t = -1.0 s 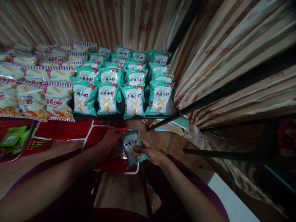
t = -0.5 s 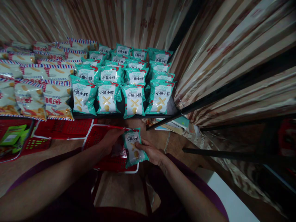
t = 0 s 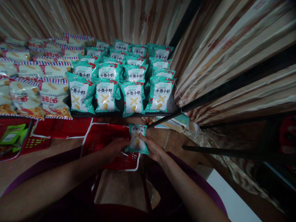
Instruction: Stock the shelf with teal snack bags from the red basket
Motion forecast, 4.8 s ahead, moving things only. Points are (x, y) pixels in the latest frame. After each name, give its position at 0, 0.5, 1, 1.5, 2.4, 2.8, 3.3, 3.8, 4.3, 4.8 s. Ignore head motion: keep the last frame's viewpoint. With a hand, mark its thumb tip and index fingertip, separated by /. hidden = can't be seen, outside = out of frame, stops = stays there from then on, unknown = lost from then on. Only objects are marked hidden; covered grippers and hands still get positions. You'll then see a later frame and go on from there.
teal snack bag: (137, 139) (135, 140) (135, 138) (133, 136) (131, 140) (135, 138) (136, 135) (143, 130) (169, 122) (172, 119)
left hand: (133, 143)/(132, 144) (133, 146)/(129, 144) (132, 145)/(129, 143) (129, 145)/(127, 142) (134, 138)/(129, 133) (134, 134)/(132, 130) (131, 125)/(130, 120) (132, 123)/(131, 119) (134, 118)/(134, 104) (142, 114)/(144, 100)
right hand: (138, 134)/(135, 135) (136, 134)/(132, 136) (136, 134)/(132, 134) (133, 142)/(133, 135) (132, 148)/(129, 140) (135, 146)/(133, 138) (138, 144)/(133, 134) (145, 140)/(139, 130) (172, 131)/(162, 121) (169, 126)/(166, 120)

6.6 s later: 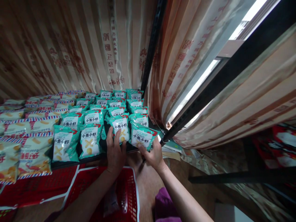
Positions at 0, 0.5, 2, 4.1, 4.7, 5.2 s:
teal snack bag: (143, 138) (143, 137) (146, 144) hidden (143, 146) (136, 156)
teal snack bag: (120, 129) (119, 129) (117, 131) (115, 131) (116, 134) (117, 136)
left hand: (124, 141)/(120, 130) (124, 140)/(119, 129) (125, 145)/(127, 134) (124, 149)/(123, 135) (124, 153)/(124, 140) (124, 155)/(118, 138)

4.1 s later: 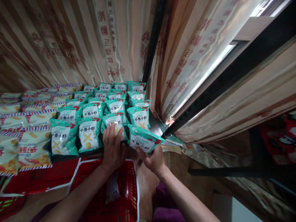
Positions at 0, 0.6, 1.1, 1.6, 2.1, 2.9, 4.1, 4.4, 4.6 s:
teal snack bag: hidden (144, 141) (136, 152) (130, 151) (126, 152) (140, 134) (151, 129) (150, 131) (148, 132)
teal snack bag: (114, 126) (115, 128) (116, 132) stops
left hand: (124, 144)/(123, 129) (124, 148)/(124, 135) (124, 151)/(117, 133) (112, 141)/(112, 146) (105, 139)/(106, 147) (135, 160)/(134, 158) (135, 161)/(135, 151) (135, 160)/(135, 146) (136, 160)/(136, 145)

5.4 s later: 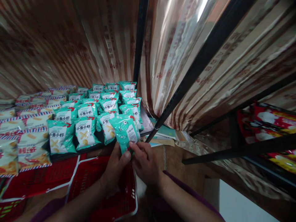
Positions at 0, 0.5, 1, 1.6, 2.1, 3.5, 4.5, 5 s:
teal snack bag: (126, 132) (131, 142) (137, 152) (137, 153) (130, 142) (119, 132) (147, 129) (139, 124)
left hand: (128, 150)/(130, 136) (129, 148)/(133, 149) (133, 157)/(138, 151) (135, 164)/(137, 153) (128, 150)/(132, 148) (120, 143)/(120, 133) (130, 148)/(129, 135) (133, 140)/(129, 128)
right hand: (135, 154)/(130, 142) (148, 140)/(150, 130) (148, 133)/(147, 133) (147, 132)/(147, 134) (148, 135)/(149, 129) (137, 148)/(138, 134) (146, 137)/(150, 128) (143, 129)/(144, 125)

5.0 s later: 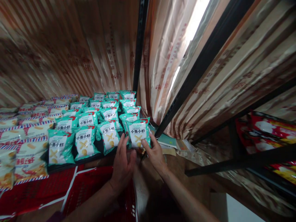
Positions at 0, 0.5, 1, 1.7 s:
left hand: (133, 150)/(128, 137) (135, 143)/(126, 131) (134, 140)/(127, 129) (134, 137)/(125, 127)
right hand: (143, 139)/(143, 134) (142, 136)/(142, 129) (142, 135)/(141, 131) (140, 136)/(139, 129)

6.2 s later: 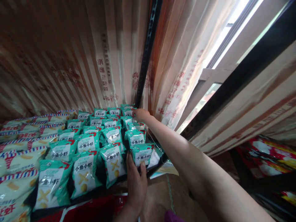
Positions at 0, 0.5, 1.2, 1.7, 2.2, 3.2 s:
right hand: (134, 119)/(132, 116) (137, 119)/(136, 117) (139, 126)/(137, 124) (136, 121)/(136, 117) (152, 147)/(155, 134) (144, 144)/(145, 139)

